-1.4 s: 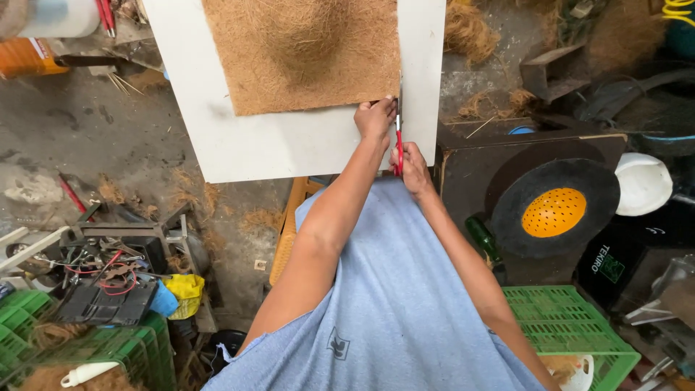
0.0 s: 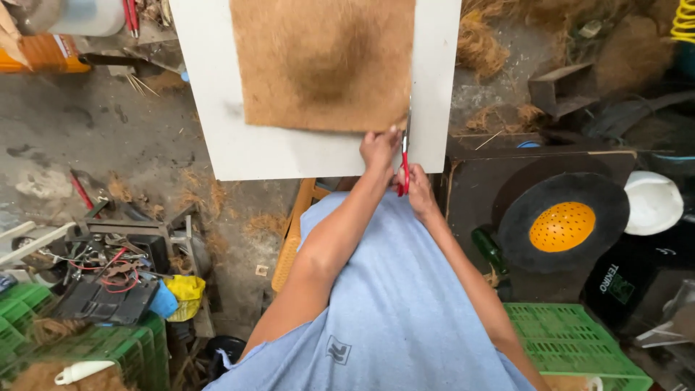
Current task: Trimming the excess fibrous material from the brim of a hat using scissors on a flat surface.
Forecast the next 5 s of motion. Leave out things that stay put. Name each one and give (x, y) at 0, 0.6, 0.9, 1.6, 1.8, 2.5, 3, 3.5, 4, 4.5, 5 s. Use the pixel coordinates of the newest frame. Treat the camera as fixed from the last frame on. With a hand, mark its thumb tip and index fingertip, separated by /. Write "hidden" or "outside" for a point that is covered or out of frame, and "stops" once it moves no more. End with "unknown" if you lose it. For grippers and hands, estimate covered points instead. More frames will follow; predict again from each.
brown fiber hat with square brim: (324, 41) (338, 72) (344, 80) (340, 94) (334, 99) (333, 100) (298, 112) (293, 109) (288, 91) (267, 111) (266, 101)
red-handled scissors: (405, 154) (419, 187) (418, 194) (416, 192) (412, 190) (415, 193) (415, 222) (386, 184) (365, 149) (395, 144) (387, 169)
left hand: (395, 127)/(388, 128) (412, 150)/(407, 148) (397, 151)/(392, 150) (411, 148)/(398, 150) (407, 150)/(395, 152) (404, 151)/(392, 152) (298, 184)/(297, 181) (243, 188)/(235, 190) (266, 186)/(267, 187) (277, 182)/(277, 184) (351, 141)/(349, 145)
right hand: (398, 168)/(398, 170) (413, 205)/(414, 201) (413, 212)/(414, 208) (411, 208)/(409, 206) (406, 207)/(407, 205) (410, 208)/(409, 206) (428, 247)/(430, 234) (402, 199)/(408, 187) (385, 155)/(391, 146) (407, 165)/(408, 160) (386, 188)/(390, 183)

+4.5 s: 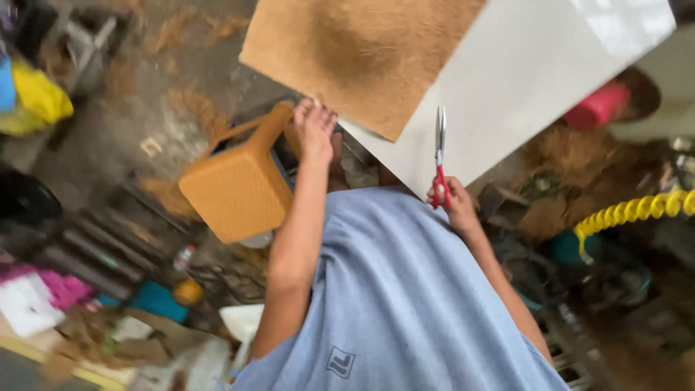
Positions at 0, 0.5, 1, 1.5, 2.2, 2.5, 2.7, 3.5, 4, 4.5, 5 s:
brown fiber hat with square brim: (367, 30) (362, 17) (360, 16) (364, 17) (361, 17) (361, 17) (359, 15) (360, 17) (363, 23) stops
red-handled scissors: (440, 163) (408, 173) (400, 168) (400, 167) (398, 167) (396, 167) (397, 167) (396, 162) (403, 153) stops
left hand: (318, 100)/(312, 101) (402, 126)/(395, 127) (407, 126)/(397, 128) (410, 128)/(399, 129) (409, 128)/(398, 129) (407, 128)/(397, 130) (406, 128)/(395, 129) (402, 124)/(392, 132) (398, 130)/(391, 136) (395, 132)/(390, 138) (391, 139)/(411, 123)
right hand: (437, 188)/(434, 182) (399, 188)/(397, 185) (388, 184)/(387, 181) (389, 183)/(387, 180) (385, 183)/(385, 181) (382, 182)/(383, 181) (382, 182)/(383, 182) (382, 176)/(382, 175) (388, 164)/(388, 164) (385, 165)/(389, 166) (383, 169)/(385, 168)

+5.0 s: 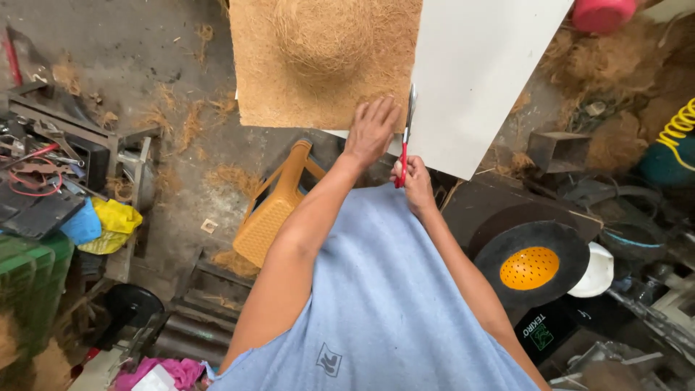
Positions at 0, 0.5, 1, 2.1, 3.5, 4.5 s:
brown fiber hat with square brim: (325, 39) (320, 35) (319, 29) (320, 33) (328, 21) (325, 26)
red-handled scissors: (406, 139) (404, 124) (404, 114) (406, 106) (407, 96) (406, 84)
left hand: (392, 131)/(401, 107) (393, 125)/(400, 116) (390, 128)/(396, 121) (387, 127)/(394, 121) (352, 48)/outside (393, 163)/(399, 99)
right hand: (396, 161)/(399, 160) (394, 142)/(396, 143) (393, 132)/(394, 134) (394, 124)/(396, 121) (398, 121)/(400, 122) (393, 106)/(397, 109)

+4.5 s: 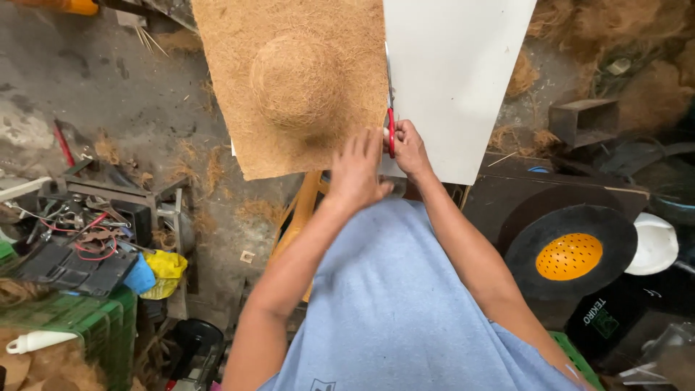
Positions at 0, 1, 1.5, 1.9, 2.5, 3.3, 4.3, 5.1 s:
brown fiber hat with square brim: (296, 80) (297, 83) (297, 83) (297, 84) (302, 87) (303, 92) (308, 98) (308, 100)
red-handled scissors: (391, 106) (391, 107) (391, 97) (389, 98) (391, 99) (395, 90) stops
left hand: (389, 189)/(381, 130) (370, 158)/(377, 134) (363, 162)/(374, 141) (365, 163)/(375, 141) (364, 164)/(377, 143) (366, 171)/(379, 151) (362, 162)/(373, 153) (366, 161)/(376, 150)
right hand: (382, 131)/(387, 131) (382, 135)/(389, 132) (383, 125)/(386, 121) (383, 126)/(386, 123) (386, 130)/(387, 125) (389, 121)/(389, 116) stops

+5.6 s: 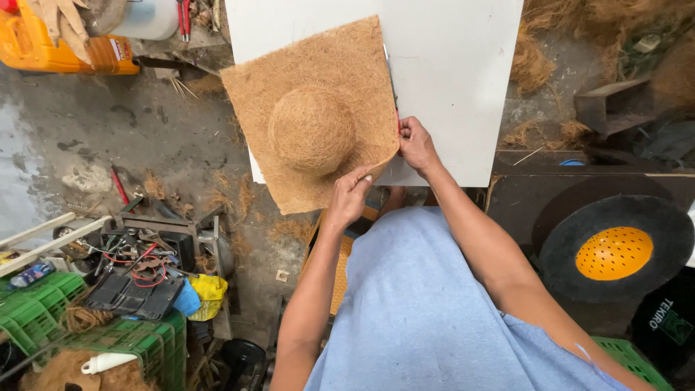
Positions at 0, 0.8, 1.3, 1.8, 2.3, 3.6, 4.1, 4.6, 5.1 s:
brown fiber hat with square brim: (313, 124) (316, 130) (320, 125) (324, 128) stops
red-handled scissors: (394, 103) (394, 101) (398, 99) (398, 98) (398, 96) (399, 91) (398, 87) stops
left hand: (371, 177)/(381, 166) (374, 180)/(384, 173) (352, 63)/(351, 46) (359, 31)/(358, 36) (361, 29)/(356, 35) (364, 32)/(364, 38) stops
right hand: (390, 132)/(394, 130) (391, 125)/(394, 122) (393, 128)/(399, 121) (397, 126)/(396, 118) (396, 125)/(398, 118) (393, 122)/(398, 113) (392, 118)/(397, 109) (393, 116)/(396, 109) (400, 114)/(399, 106)

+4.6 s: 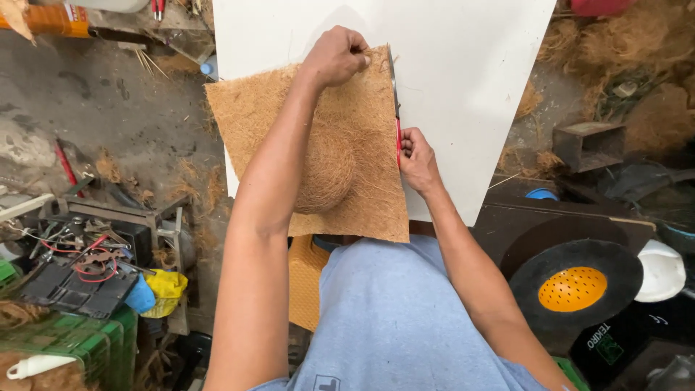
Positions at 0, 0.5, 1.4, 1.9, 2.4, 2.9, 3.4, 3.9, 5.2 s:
brown fiber hat with square brim: (315, 154) (317, 154) (307, 164) (272, 178) (271, 138) (294, 94) (289, 106) (284, 119) (283, 121)
red-handled scissors: (397, 117) (400, 112) (421, 117) (455, 128) (450, 167) (457, 170) (434, 183) (414, 200) (418, 201)
left hand: (368, 61)/(366, 67) (371, 61)/(371, 67) (351, 186)/(281, 166) (306, 205)/(235, 182) (275, 170)/(279, 110) (286, 198)/(261, 207) (269, 208)/(262, 210) (338, 188)/(337, 188) (377, 174)/(378, 166)
right hand: (390, 149)/(394, 141) (397, 146)/(397, 138) (419, 140)/(425, 138) (458, 159)/(455, 156) (453, 189)/(456, 189) (457, 194)/(465, 187) (436, 207)/(441, 200) (415, 224)/(420, 218) (424, 222)/(425, 218)

